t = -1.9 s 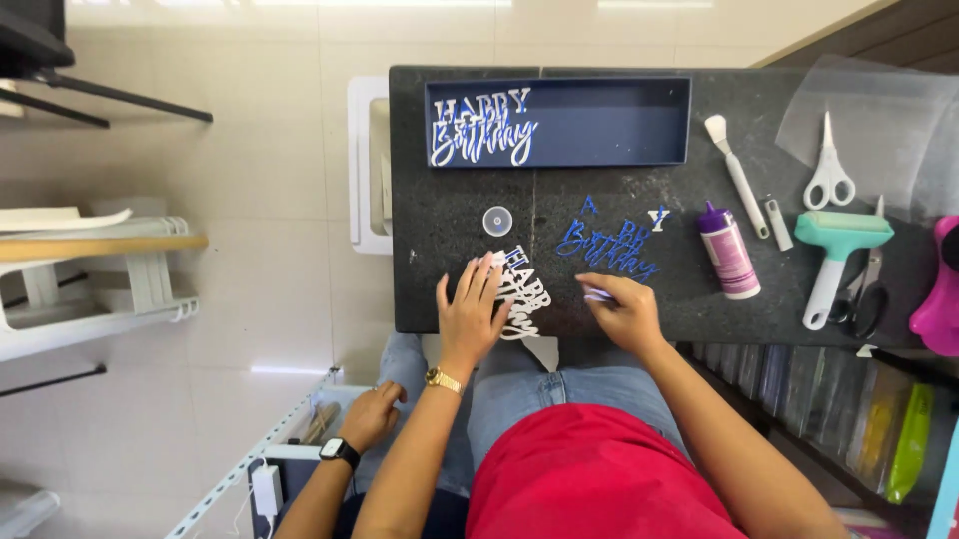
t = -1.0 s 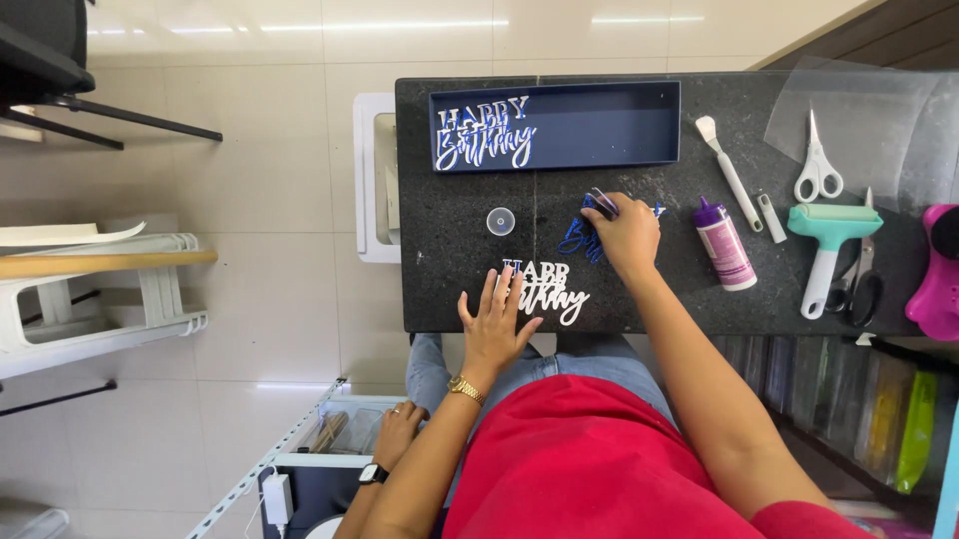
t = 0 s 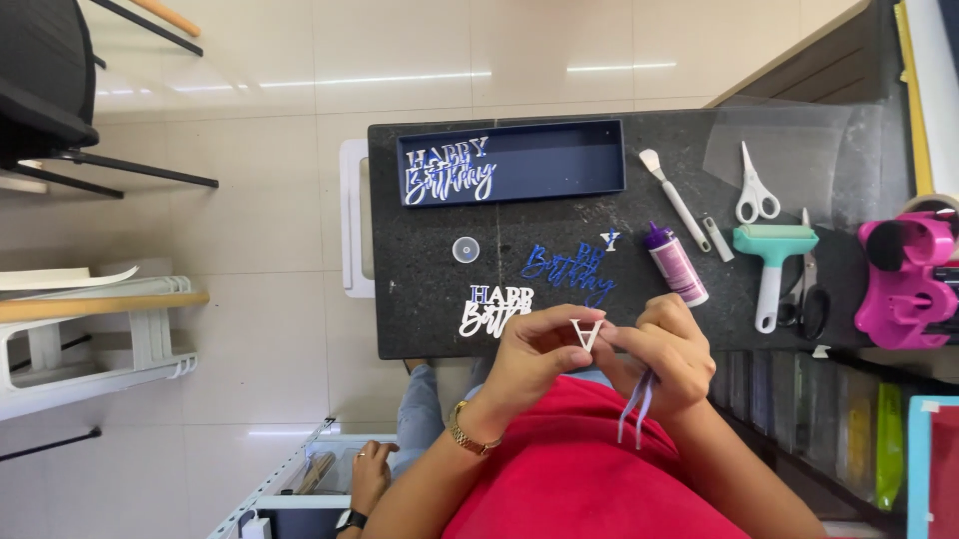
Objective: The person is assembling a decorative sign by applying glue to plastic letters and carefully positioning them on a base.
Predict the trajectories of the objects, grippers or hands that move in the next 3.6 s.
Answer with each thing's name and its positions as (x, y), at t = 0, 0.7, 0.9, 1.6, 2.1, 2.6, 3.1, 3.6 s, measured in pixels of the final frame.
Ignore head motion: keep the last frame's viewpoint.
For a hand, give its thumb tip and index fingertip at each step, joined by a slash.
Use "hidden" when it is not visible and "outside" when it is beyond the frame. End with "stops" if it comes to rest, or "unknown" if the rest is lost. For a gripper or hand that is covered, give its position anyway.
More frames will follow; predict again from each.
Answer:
blue letter A: (586, 334) (660, 337) (654, 316) (644, 296) (645, 300) (645, 304) (624, 315) (547, 327)
purple tweezers: (637, 404) (736, 336) (726, 317) (649, 346) (657, 350) (657, 353) (629, 363) (545, 398)
left hand: (593, 361)/(598, 317) (657, 349)/(670, 310) (655, 331)/(653, 318) (639, 303)/(648, 300) (642, 311)/(652, 313) (645, 318)/(653, 317) (640, 343)/(654, 338) (575, 354)/(579, 348)
right hand: (595, 333)/(607, 336) (762, 339)/(706, 328) (738, 326)/(718, 315) (653, 348)/(652, 336) (659, 351)/(658, 341) (660, 352)/(659, 344) (625, 366)/(622, 364) (668, 291)/(696, 267)

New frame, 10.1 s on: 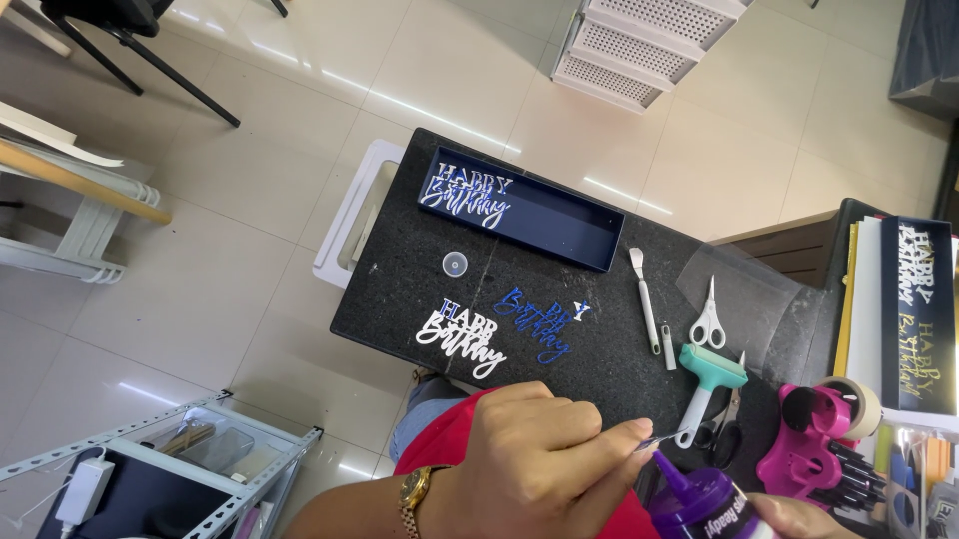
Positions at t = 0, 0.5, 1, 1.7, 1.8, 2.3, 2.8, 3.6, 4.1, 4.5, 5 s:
blue letter A: (673, 436) (672, 429) (622, 399) (564, 436) (549, 443) (481, 419) (431, 403) (426, 440) (399, 460) (398, 464) (399, 470)
purple tweezers: (646, 445) (649, 438) (622, 430) (466, 341) (461, 340) (439, 319) (387, 310) (379, 326) (352, 334) stops
glue bottle with purple top: hidden hidden (755, 359) (627, 354) (640, 359) stops
left hand: (647, 443)/(641, 434) (648, 438)/(642, 433) (631, 434)/(623, 443) (570, 364)/(520, 380) (562, 379)/(511, 389) (502, 372)/(482, 378) (444, 362)/(437, 362) (447, 382)/(415, 384) (430, 413)/(394, 410) (414, 411)/(399, 406) (420, 414)/(389, 413)

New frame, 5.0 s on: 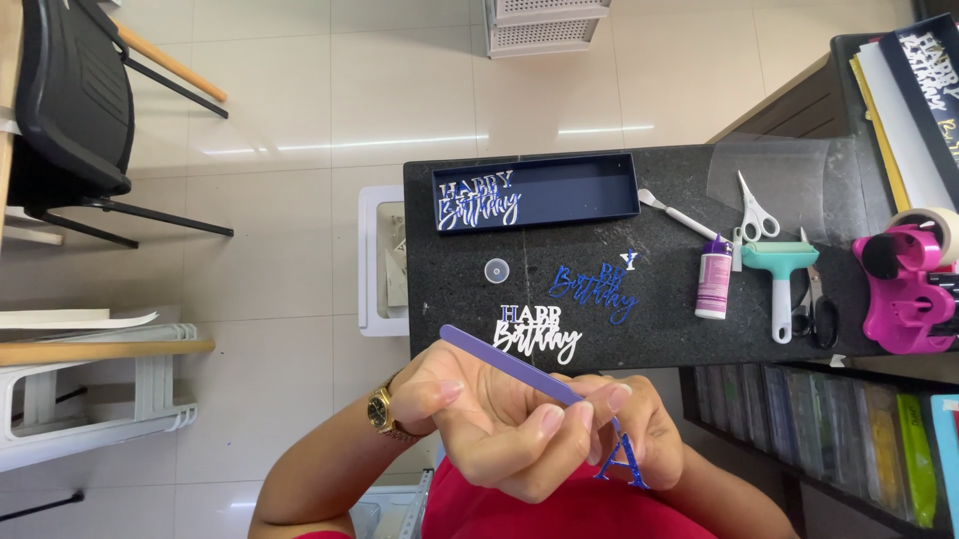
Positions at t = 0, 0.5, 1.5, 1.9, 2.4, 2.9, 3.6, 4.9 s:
blue letter A: (620, 463) (624, 472) (730, 447) (796, 418) (833, 384) (828, 386) hidden (551, 330)
purple tweezers: (515, 367) (517, 374) (631, 363) (645, 340) (677, 302) (675, 300) (738, 349) (558, 283)
left hand: (609, 407)/(582, 418) (626, 406)/(576, 429) (706, 394)/(702, 407) (753, 362)/(754, 353) (807, 320)/(766, 313) (798, 317)/(752, 324) (798, 405)/(839, 400) (514, 367)/(512, 328)
right hand: (624, 447)/(631, 468) (592, 421)/(582, 404) (679, 316)/(646, 303) (797, 462)/(803, 410) (833, 396)/(836, 385) (851, 373)/(845, 357) (767, 397)/(794, 391) (553, 298)/(556, 304)

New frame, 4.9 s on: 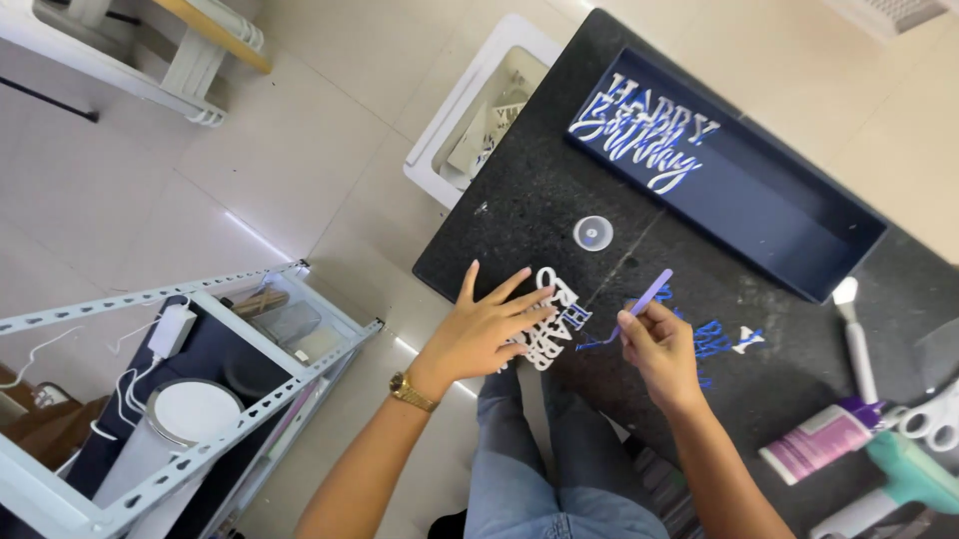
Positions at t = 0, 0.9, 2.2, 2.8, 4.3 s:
blue letter A: (590, 343) (575, 322) (578, 313) (579, 315) (585, 316)
purple tweezers: (643, 302) (626, 295) (647, 331) (570, 339) (562, 343)
left hand: (521, 348)/(552, 309) (547, 313)/(562, 299) (545, 318)/(573, 304) (550, 318)/(577, 304) (554, 321)/(584, 308)
right hand: (622, 313)/(619, 322) (604, 304)/(601, 313) (622, 332)/(619, 336) (591, 349)/(587, 326) (581, 350)/(576, 323)

